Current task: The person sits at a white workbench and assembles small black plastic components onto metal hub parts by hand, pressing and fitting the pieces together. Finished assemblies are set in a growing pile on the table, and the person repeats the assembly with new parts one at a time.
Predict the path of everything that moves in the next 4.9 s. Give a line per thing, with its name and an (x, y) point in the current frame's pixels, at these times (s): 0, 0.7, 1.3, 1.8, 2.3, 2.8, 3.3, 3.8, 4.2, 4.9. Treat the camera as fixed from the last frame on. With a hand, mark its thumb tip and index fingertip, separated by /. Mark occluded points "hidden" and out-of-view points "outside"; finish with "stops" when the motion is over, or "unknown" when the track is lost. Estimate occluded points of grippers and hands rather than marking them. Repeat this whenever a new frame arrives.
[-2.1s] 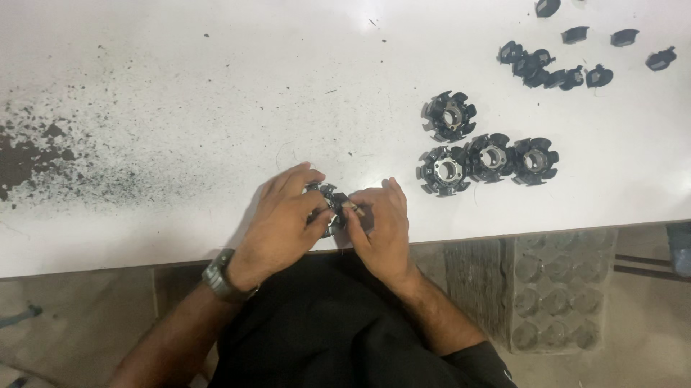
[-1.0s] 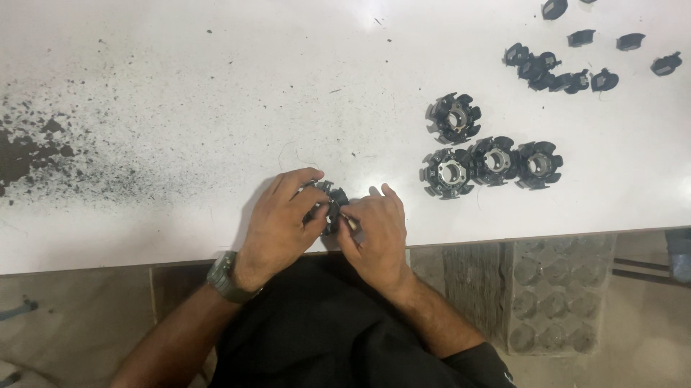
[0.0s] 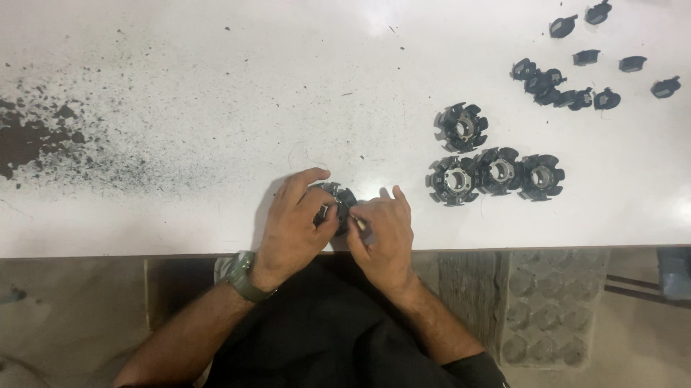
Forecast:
black stator ring with metal hub: (329, 209) (330, 209) (329, 212) (330, 212) (333, 213) (335, 217) (333, 217) (334, 220) (373, 212) (408, 174)
black stator ring with metal hub: hidden hidden hidden hidden hidden hidden hidden hidden outside (210, 203)
small blade with taped handle: (357, 222) (361, 221) (350, 220) (365, 219) (367, 217) (364, 206) (354, 217) (349, 217) (388, 216) (423, 173)
left hand: (334, 210)/(329, 203) (337, 206)/(332, 203) (332, 213)/(328, 204) (332, 214)/(325, 195) (330, 205)/(333, 194) (331, 205)/(331, 190) (323, 212)/(325, 199) (321, 218)/(322, 206) (246, 190)/(229, 167) (222, 231)/(221, 151)
right hand: (351, 220)/(354, 209) (354, 219)/(357, 209) (348, 221)/(348, 211) (358, 215)/(362, 209) (357, 214)/(361, 206) (358, 218)/(362, 209) (349, 224)/(351, 215) (345, 223)/(347, 216) (377, 207)/(382, 203) (415, 170)/(424, 167)

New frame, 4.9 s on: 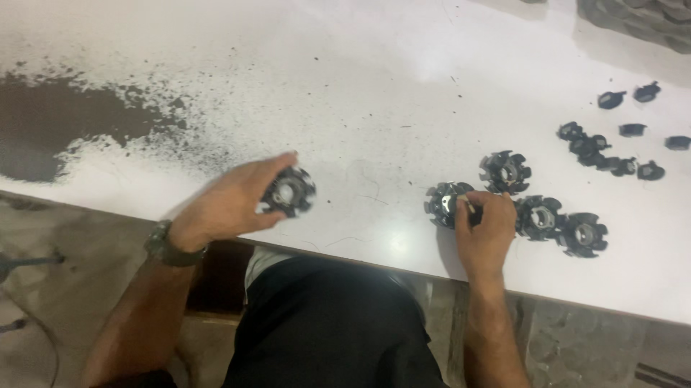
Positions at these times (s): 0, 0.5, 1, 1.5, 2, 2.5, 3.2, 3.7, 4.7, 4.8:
black stator ring with metal hub: (287, 193) (371, 216) (365, 217) (361, 215) (359, 217) (356, 217) (358, 219) (363, 220) (369, 224) (368, 224)
small blade with taped handle: (469, 205) (445, 236) (376, 235) (375, 238) (374, 237) (376, 237) (388, 232) (380, 228) (373, 236) (371, 237)
left hand: (285, 221)/(300, 153) (360, 225)/(367, 211) (359, 221)/(360, 209) (358, 222)/(357, 212) (359, 228)/(359, 219) (356, 221)/(353, 215) (348, 218)/(340, 206) (355, 211)/(359, 202) stops
right hand: (461, 201)/(471, 199) (440, 224)/(450, 220) (374, 231)/(380, 219) (373, 231)/(378, 221) (371, 232)/(375, 222) (371, 230)/(376, 221) (382, 228)/(388, 220) (378, 224)/(386, 215) (374, 234)/(380, 225) (371, 235)/(376, 225)

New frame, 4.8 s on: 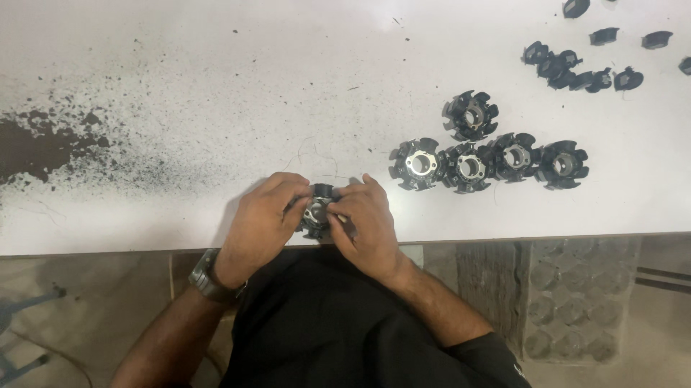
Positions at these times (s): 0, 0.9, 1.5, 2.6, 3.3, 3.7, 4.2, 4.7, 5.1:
black stator ring with metal hub: (418, 164) (418, 164) (418, 164) (510, 121) (639, 104) (670, 104) stops
black stator ring with metal hub: (318, 211) (317, 212) (398, 175) (526, 114) (650, 99) (685, 103) stops
black stator ring with metal hub: (471, 115) (471, 115) (471, 115) (502, 127) (623, 109) (654, 106) stops
black stator ring with metal hub: (466, 167) (466, 167) (480, 169) (638, 151) outside outside outside hidden hidden
black stator ring with metal hub: (514, 156) (514, 156) (514, 156) (599, 152) outside outside outside stops
black stator ring with metal hub: (563, 164) (563, 164) (563, 164) (589, 154) outside (690, 150) (678, 152) stops
small blade with taped handle: (339, 217) (329, 213) hidden (375, 198) (375, 198) (375, 198) (375, 204) (374, 210) (410, 173)
small black plastic bobbin: hidden hidden hidden hidden hidden outside outside outside (50, 106)
left hand: (306, 199)/(306, 189) (304, 213)/(301, 206) (401, 209)/(401, 143) (521, 156)/(550, 87) (332, 168)/(313, 81) (143, 210)/(123, 183) (362, 181)/(374, 147) outside (72, 108)/(49, 87)
right hand: (331, 219)/(332, 208) (328, 218)/(325, 208) (453, 189)/(478, 174) (564, 162)/(613, 149) (604, 129)/(661, 103) (622, 116)/(666, 97) (397, 204)/(403, 199) (365, 218)/(365, 210) (396, 181)/(408, 167)

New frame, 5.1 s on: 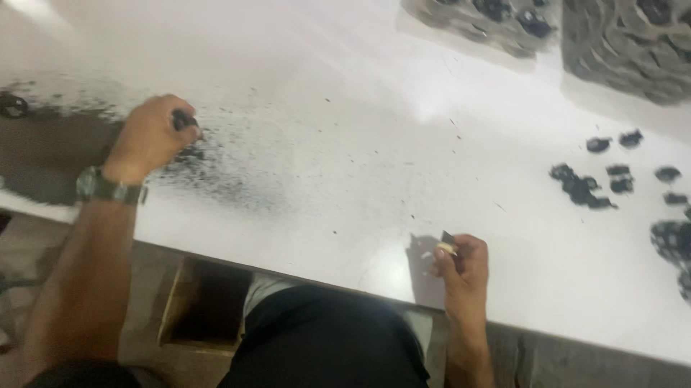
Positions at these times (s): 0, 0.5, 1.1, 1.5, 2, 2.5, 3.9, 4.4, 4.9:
small blade with taped handle: (447, 245) (407, 255) (394, 243) (393, 272) (384, 266) (382, 272) (392, 235) (392, 239) (392, 241)
small black plastic bobbin: (184, 120) (381, 249) (384, 248) (382, 248) (383, 246) (385, 246) (388, 247) stops
left hand: (207, 126)/(197, 107) (388, 266)/(384, 227) (372, 256)/(374, 248) (370, 259)/(372, 251) (370, 258)/(372, 253) (374, 255)/(374, 252) (377, 246)/(377, 242) (369, 252)/(369, 250) (372, 252)/(370, 250)
right hand: (439, 247)/(451, 238) (413, 269)/(411, 256) (377, 261)/(393, 247) (391, 271)/(398, 262) (385, 269)/(390, 260) (383, 270)/(387, 261) (379, 263)/(390, 240) (378, 264)/(392, 248) (380, 269)/(392, 248)

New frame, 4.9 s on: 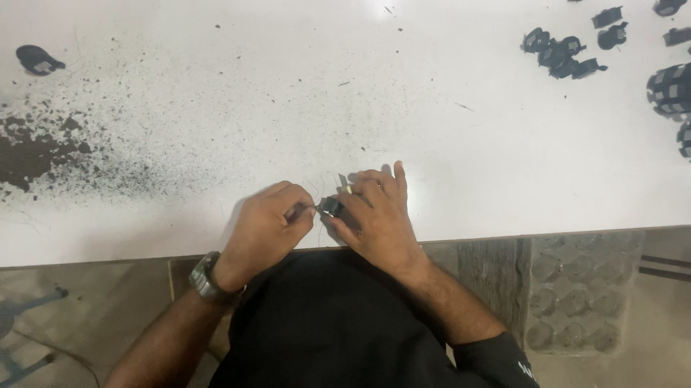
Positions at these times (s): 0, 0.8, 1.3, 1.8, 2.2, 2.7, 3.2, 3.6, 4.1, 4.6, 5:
small blade with taped handle: (344, 184) (343, 233) (434, 177) (404, 181) (393, 192) (334, 191) (344, 201) (344, 239) stops
small black plastic bobbin: (330, 206) (342, 208) (466, 127) stops
small black plastic bobbin: (38, 60) (38, 60) (38, 60) (228, 123) (321, 193) (324, 208) (336, 214) stops
left hand: (313, 210)/(310, 209) (319, 223)/(313, 222) (84, 117)/(8, 74) (191, 141)/(193, 128) (295, 214)/(294, 201) (293, 224)/(286, 180) (312, 228)/(313, 218) (314, 235)/(311, 227) (316, 236)/(314, 231) (317, 236)/(312, 240) (314, 228)/(309, 228)
right hand: (331, 223)/(338, 197) (342, 232)/(339, 226) (431, 186)/(442, 180) (405, 191)/(420, 172) (399, 200)/(392, 196) (321, 228)/(323, 201) (327, 232)/(339, 212) (340, 239)/(340, 234) stops

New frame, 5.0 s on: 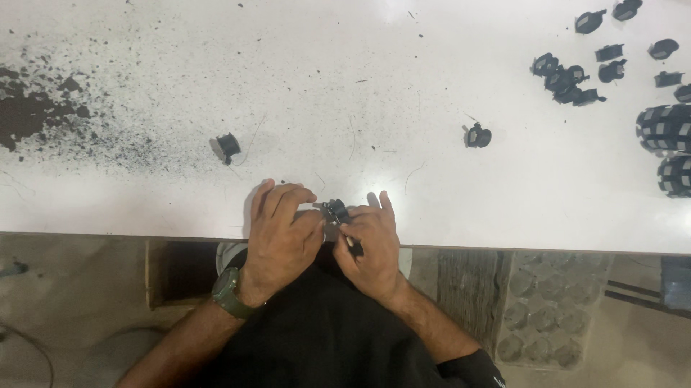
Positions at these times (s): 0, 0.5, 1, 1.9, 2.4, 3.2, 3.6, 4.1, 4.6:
small blade with taped handle: (347, 236) (347, 237) (347, 237) (348, 235) (352, 219) (359, 193) (357, 196) (351, 246) (346, 246)
left hand: (320, 220)/(317, 220) (332, 232)/(325, 224) (320, 220)/(321, 214) (320, 225)/(324, 218) (318, 224)/(320, 211) (333, 230)/(336, 220) (324, 220)/(318, 219) (327, 228)/(319, 225) (324, 230)/(317, 227)
right hand: (341, 233)/(345, 230) (340, 234)/(344, 229) (341, 233)/(346, 230) (339, 231)/(341, 228) (343, 232)/(340, 230) (341, 228)/(350, 205) (340, 231)/(348, 208) (344, 239)/(347, 234) (343, 241)/(341, 235)

